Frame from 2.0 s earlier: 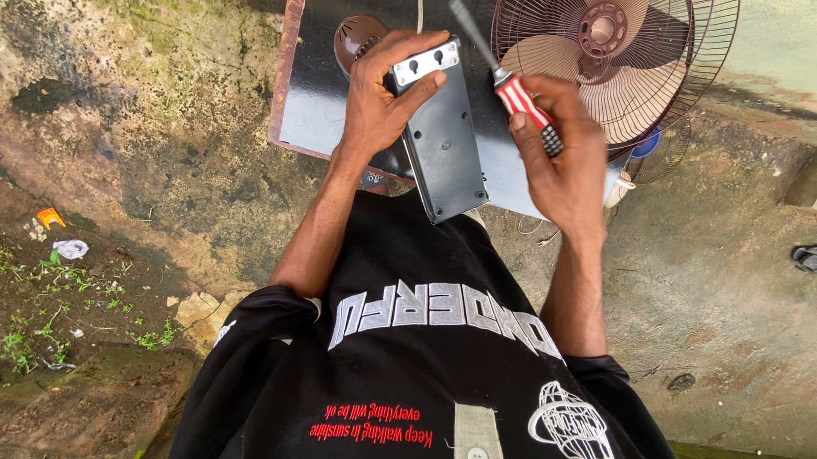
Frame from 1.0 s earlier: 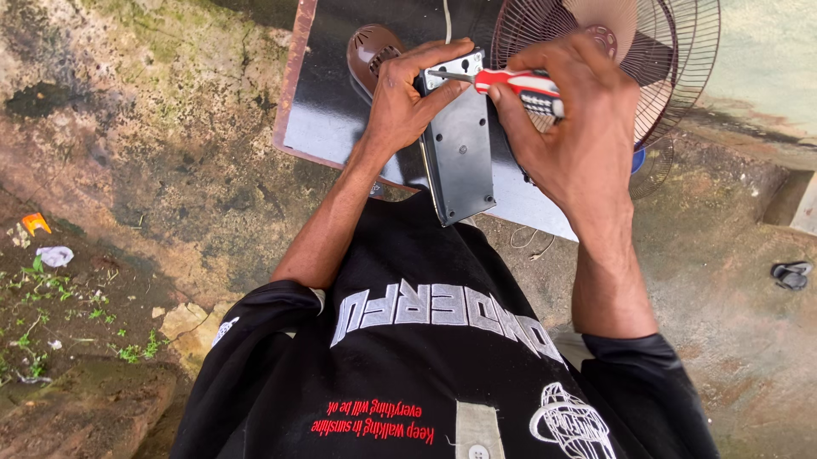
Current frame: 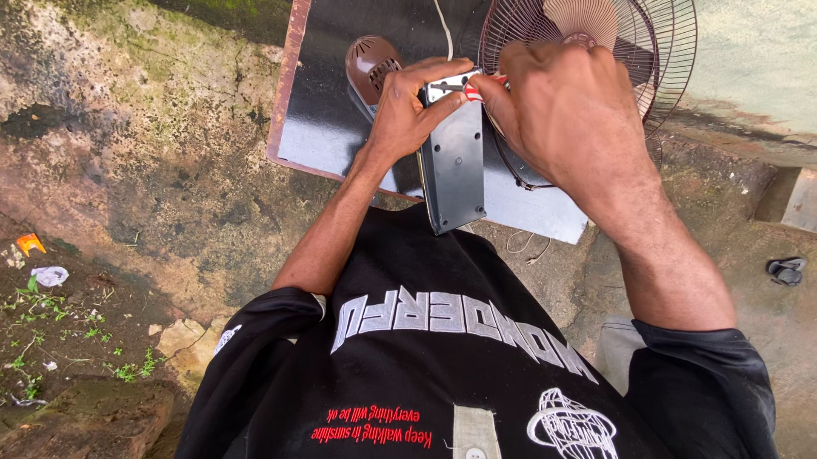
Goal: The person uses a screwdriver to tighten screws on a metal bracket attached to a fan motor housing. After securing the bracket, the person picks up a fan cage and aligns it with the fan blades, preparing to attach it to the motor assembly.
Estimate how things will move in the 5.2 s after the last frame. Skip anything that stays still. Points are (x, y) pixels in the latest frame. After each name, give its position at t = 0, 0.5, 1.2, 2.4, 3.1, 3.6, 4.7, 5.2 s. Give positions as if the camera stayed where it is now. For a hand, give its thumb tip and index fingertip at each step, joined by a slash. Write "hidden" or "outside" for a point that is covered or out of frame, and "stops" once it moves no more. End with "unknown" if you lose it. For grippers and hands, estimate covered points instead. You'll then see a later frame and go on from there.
dark grey fan base housing with metal bracket: (453, 152) (454, 151) (457, 155) (452, 155) (461, 158) (461, 157) (453, 150) (435, 143)
red and white flag-pattern screwdriver: (475, 89) (479, 89) (496, 77) (474, 97) (485, 97) (515, 90) (473, 93) (548, 90)
left hand: (464, 99)/(469, 66) (461, 96)/(465, 61) (470, 104)/(474, 73) (468, 101)/(471, 68) (459, 110)/(445, 97) (449, 107)/(441, 97) (439, 93)/(428, 59) (441, 105)/(432, 60)
right hand: (489, 94)/(522, 79) (490, 104)/(528, 87) (474, 118)/(493, 65) (474, 119)/(497, 67) (484, 125)/(501, 64) (495, 90)/(513, 54) (453, 88)/(456, 75) (537, 102)/(538, 93)

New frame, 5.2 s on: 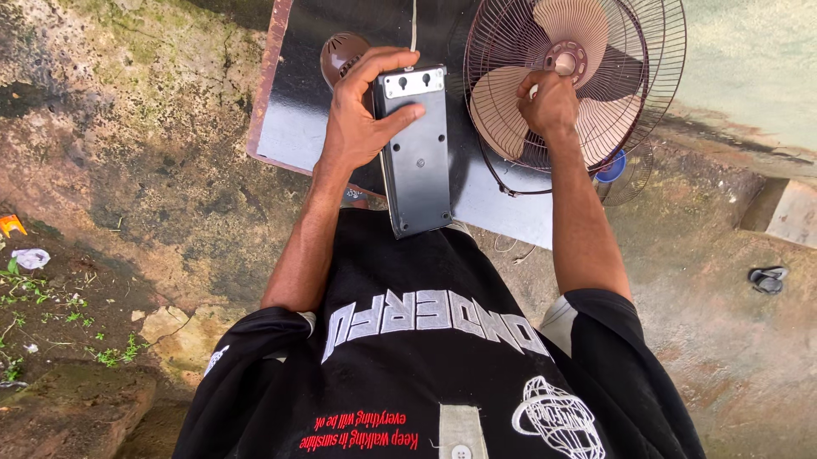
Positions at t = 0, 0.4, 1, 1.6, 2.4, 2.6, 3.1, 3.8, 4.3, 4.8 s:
red and white flag-pattern screwdriver: (534, 92) (559, 62) (476, 98) (449, 123) (482, 113) (479, 115) (456, 122) (462, 123) (461, 117) (454, 113)
left hand: (422, 111)/(413, 65) (420, 108)/(418, 77) (428, 103)/(427, 71) (426, 95)/(426, 76) (432, 101)/(437, 80) (433, 101)/(438, 81) (436, 97)/(438, 80) (437, 97)/(438, 81) (429, 108)/(448, 85) (431, 106)/(451, 84)
right hand: (523, 103)/(524, 94) (543, 56)/(557, 34) (506, 63)/(513, 82) (454, 130)/(466, 105) (505, 85)/(527, 101) (500, 92)/(519, 103) (468, 146)/(461, 111) (463, 127)/(514, 125) (458, 139)/(464, 104) (475, 120)/(467, 84)

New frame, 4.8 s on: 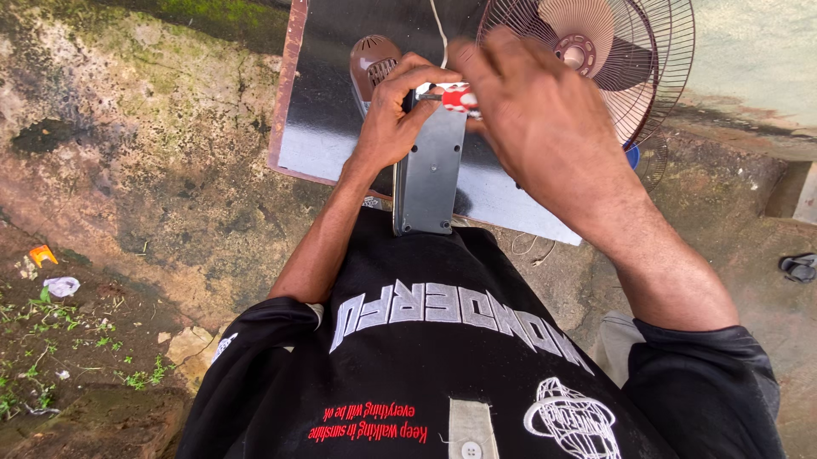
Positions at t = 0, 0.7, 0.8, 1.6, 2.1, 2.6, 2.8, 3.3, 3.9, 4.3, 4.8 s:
red and white flag-pattern screwdriver: (460, 98) (465, 105) (461, 105) (468, 104) (465, 103) (460, 102) (470, 102) (461, 98) (468, 111) (472, 101) (527, 102)
left hand: (439, 103)/(458, 80) (442, 106)/(459, 82) (446, 103)/(458, 84) (440, 105)/(458, 81) (442, 105)/(459, 80) (443, 106)/(459, 81) (440, 105)/(457, 80) (444, 105)/(458, 82) (442, 106)/(455, 80) (441, 104)/(440, 79) (441, 103)/(421, 102)
right hand: (480, 104)/(471, 70) (466, 123)/(476, 97) (456, 135)/(454, 107) (471, 120)/(484, 94) (453, 116)/(475, 78) (477, 121)/(464, 99) (462, 142)/(476, 74) (457, 130)/(466, 87) (482, 117)/(453, 92) (471, 113)/(474, 77) (501, 101)/(529, 84)

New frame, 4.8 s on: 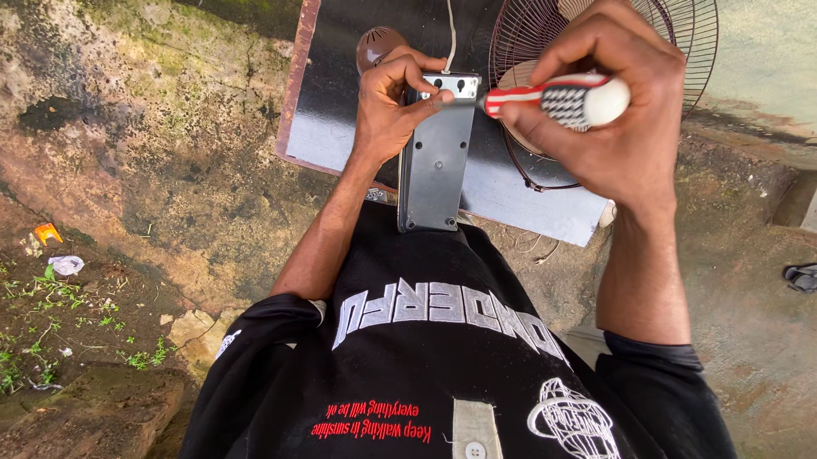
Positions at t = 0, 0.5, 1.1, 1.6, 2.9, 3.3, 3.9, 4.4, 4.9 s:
red and white flag-pattern screwdriver: (543, 101) (459, 103) (446, 102) (564, 82) (521, 57) (512, 71) (516, 69) (510, 76) (507, 74)
left hand: (449, 96)/(428, 94) (447, 95)/(429, 90) (441, 96)/(445, 63) (455, 93)/(456, 63) (460, 88)/(453, 62) (461, 83)/(450, 62) (464, 97)/(451, 64) stops
right hand: (515, 98)/(546, 82) (425, 107)/(443, 89) (431, 101)/(440, 87) (555, 78)/(555, 78) (534, 29)/(539, 30) (518, 49)/(528, 52) (503, 59)/(547, 53) (505, 92)/(520, 46) (483, 91)/(529, 8)

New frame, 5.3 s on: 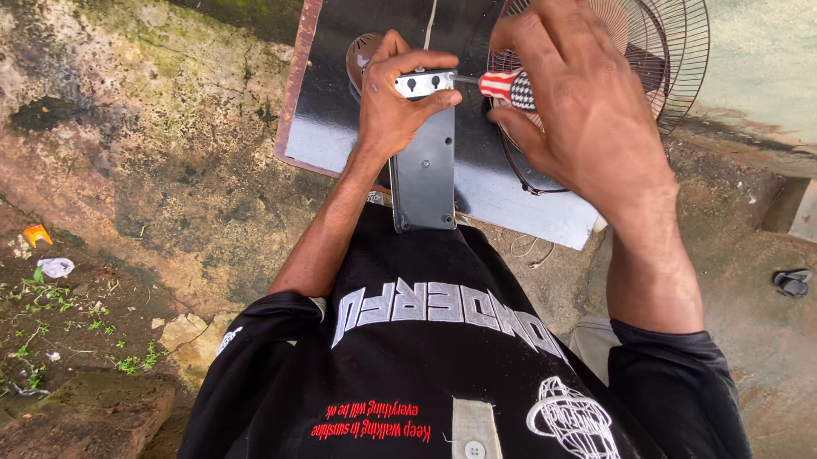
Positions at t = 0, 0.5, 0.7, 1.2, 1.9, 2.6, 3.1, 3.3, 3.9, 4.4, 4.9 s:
red and white flag-pattern screwdriver: (504, 85) (501, 83) (506, 77) (498, 74) (557, 74) (467, 91) (459, 98) (465, 92) (535, 83) (559, 101) (546, 70)
left hand: (462, 104)/(451, 64) (461, 104)/(452, 70) (463, 102)/(450, 69) (460, 106)/(449, 59) (457, 99)/(438, 65) (450, 104)/(436, 60) (452, 101)/(438, 78) (448, 99)/(440, 74) (451, 99)/(440, 71) stops
right hand: (490, 103)/(518, 28) (488, 97)/(525, 32) (483, 90)/(522, 31) (486, 104)/(518, 46) (543, 58)/(534, 41) (450, 85)/(446, 69) (447, 92)/(439, 80) (439, 86)/(449, 72) (516, 73)/(520, 70) (553, 102)/(559, 86) (575, 36)/(591, 25)

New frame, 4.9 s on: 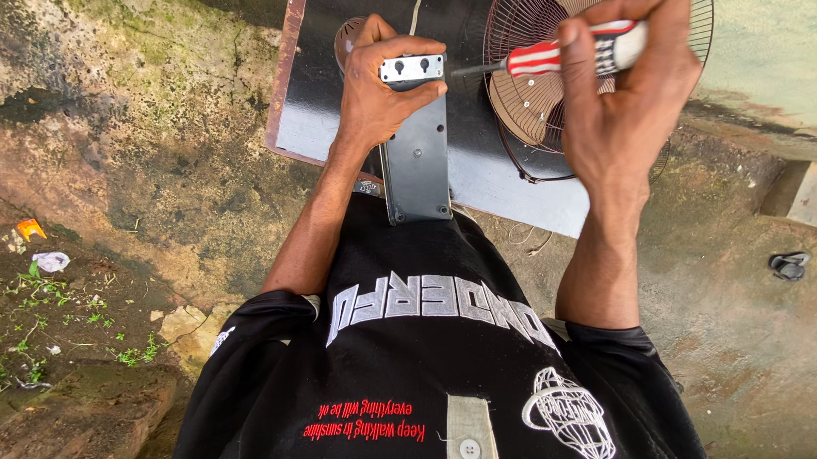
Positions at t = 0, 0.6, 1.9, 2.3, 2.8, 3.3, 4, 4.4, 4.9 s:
red and white flag-pattern screwdriver: (546, 56) (518, 60) (480, 85) (480, 103) (488, 95) (480, 89) (492, 76) (485, 87) (503, 83)
right hand: (578, 20)/(596, 7) (538, 37)/(563, 35) (461, 108)/(487, 73) (480, 107)/(480, 89) (471, 107)/(494, 68) (481, 101)/(476, 83) (474, 99)/(504, 52) (477, 97)/(489, 55) (472, 93)/(512, 29)

